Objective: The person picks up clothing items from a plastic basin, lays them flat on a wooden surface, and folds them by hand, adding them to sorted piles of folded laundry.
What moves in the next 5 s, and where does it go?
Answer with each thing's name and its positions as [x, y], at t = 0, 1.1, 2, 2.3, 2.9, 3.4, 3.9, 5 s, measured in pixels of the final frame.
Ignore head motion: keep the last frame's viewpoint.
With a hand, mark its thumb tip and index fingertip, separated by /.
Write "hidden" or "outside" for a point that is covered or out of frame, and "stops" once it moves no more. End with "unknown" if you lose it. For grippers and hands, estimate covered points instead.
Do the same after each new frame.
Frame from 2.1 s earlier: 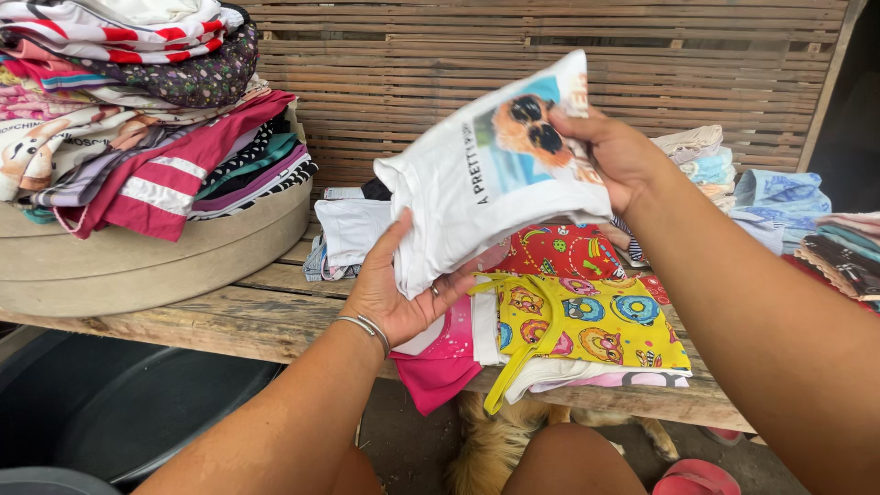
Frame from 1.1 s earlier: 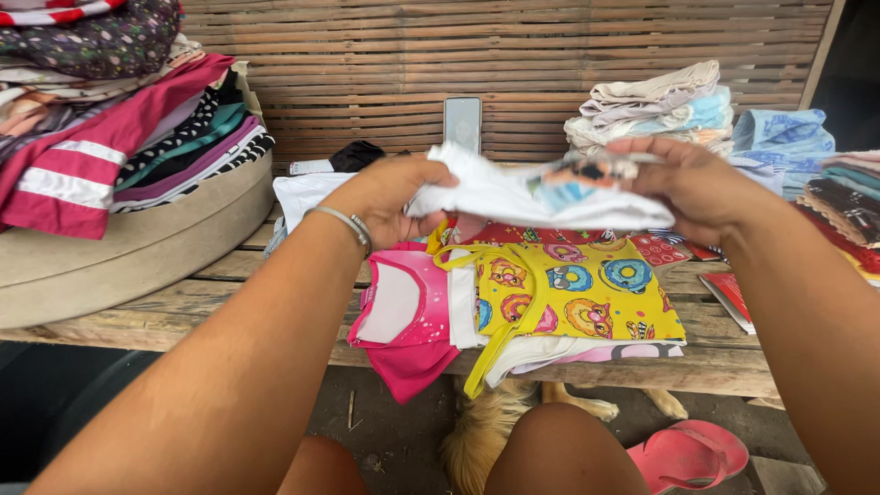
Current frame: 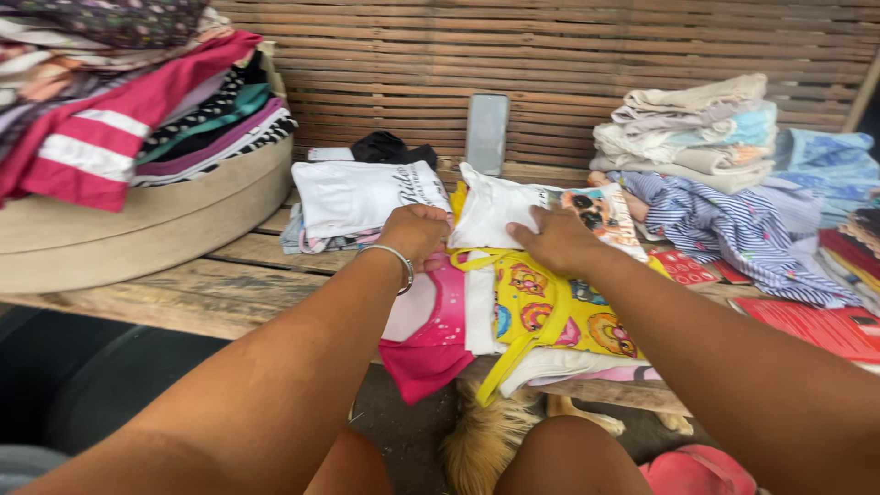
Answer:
white T-shirt with dog print: [539, 217] hidden hidden hidden [479, 363] stops
white cherry-print camisole: hidden outside outside outside outside hidden hidden [464, 254]
cream and pink garment: hidden outside outside outside outside outside outside [285, 251]
left hand: [454, 229]/[450, 220] outside outside outside outside outside outside [267, 147]/[244, 151]
right hand: [514, 233]/[537, 211] outside outside outside outside outside outside [574, 115]/[533, 115]

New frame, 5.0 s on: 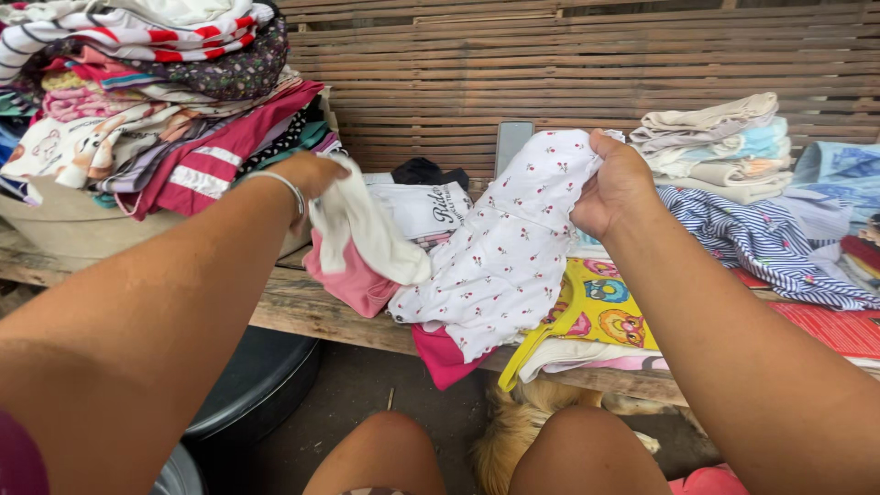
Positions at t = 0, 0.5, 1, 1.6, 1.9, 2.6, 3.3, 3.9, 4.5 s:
white cherry-print camisole: [502, 247] [472, 240] [388, 181] [315, 191] [297, 185] [331, 215] [320, 232] [388, 297] [345, 288]
cream and pink garment: [357, 245] [347, 220] stops
left hand: [340, 166]/[321, 170] [503, 181]/[455, 152] [241, 20]/[259, 20] [90, 43]/[97, 55] [64, 32]/[100, 46] [156, 110]/[148, 97] [172, 89]/[176, 74] [352, 254]/[359, 236] [286, 200]/[287, 199]
right hand: [595, 132]/[560, 133] [506, 125]/[486, 119] [392, 223]/[395, 135] [464, 169]/[467, 162] [450, 154]/[457, 157] [500, 210]/[514, 178] [506, 231]/[515, 213] [380, 147]/[376, 151] [438, 144]/[436, 143]

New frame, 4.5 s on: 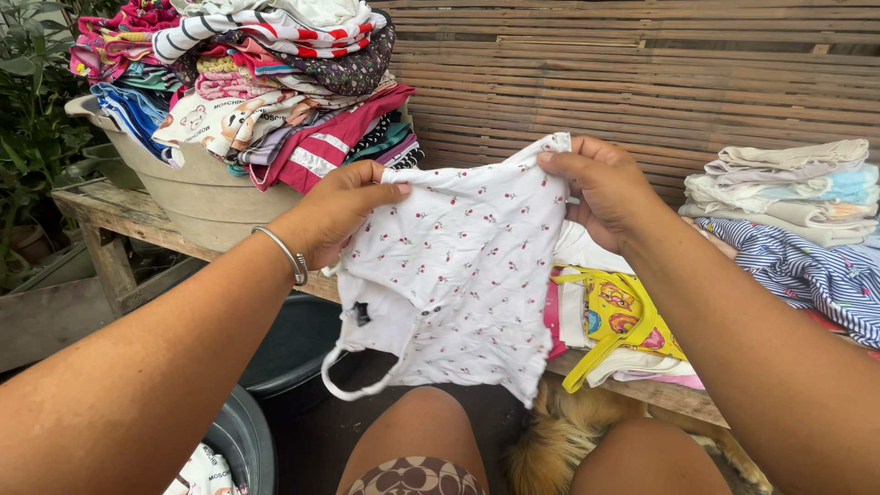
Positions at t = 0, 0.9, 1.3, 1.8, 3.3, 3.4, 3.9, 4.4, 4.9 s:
white cherry-print camisole: [454, 275] [474, 271] [474, 275] [516, 301] [643, 304] [643, 304] [649, 308] [650, 304] [651, 298]
left hand: [404, 191]/[401, 191] [432, 173]/[432, 178] [440, 170]/[431, 171] [428, 225]/[435, 209] [568, 293]/[546, 279] [591, 283]/[582, 272] [599, 300]/[587, 291] [599, 290]/[593, 280] [634, 307]/[635, 280]
right hand: [548, 157]/[545, 156] [594, 159]/[594, 164] [556, 213]/[541, 204] [596, 237]/[585, 193] [748, 303]/[749, 293] [714, 306]/[699, 283] [727, 299]/[727, 291] [732, 307]/[744, 301] [647, 295]/[639, 265]

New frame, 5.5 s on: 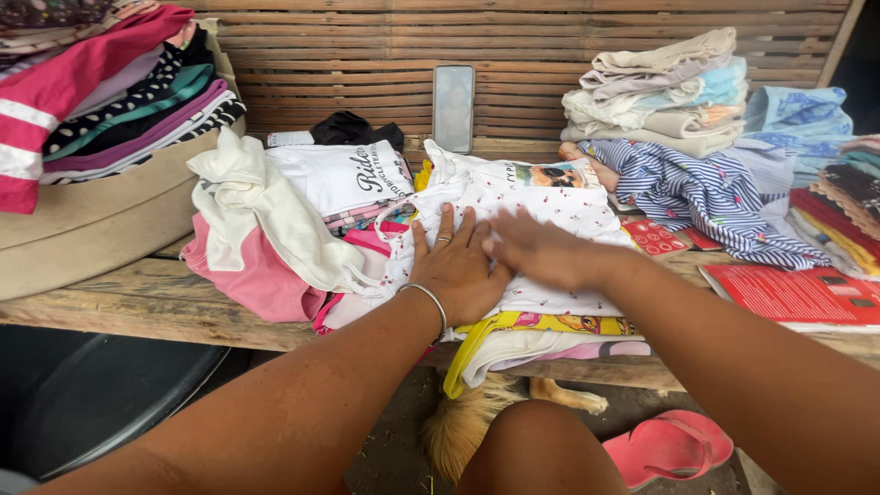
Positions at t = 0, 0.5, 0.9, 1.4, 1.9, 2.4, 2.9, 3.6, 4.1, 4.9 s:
white cherry-print camisole: [516, 247] [513, 251] [500, 254] [511, 270] [533, 269] [535, 262] [505, 265] [530, 271] [535, 247] [447, 262]
left hand: [508, 262]/[481, 219] [499, 264]/[468, 222] [432, 206]/[440, 208] [446, 236]/[435, 237] [444, 224]/[444, 230] [434, 231]/[435, 229] [409, 233]/[346, 219] [508, 279]/[495, 234] [524, 255]/[503, 206] [359, 184]/[400, 221]
right hand: [497, 237]/[499, 203] [502, 202]/[498, 176] [486, 201]/[486, 178] [559, 265]/[532, 238] [630, 284]/[604, 244] [647, 256]/[629, 246] [526, 251]/[508, 230] [577, 224]/[588, 232] [594, 200]/[597, 199] [414, 212]/[420, 191]

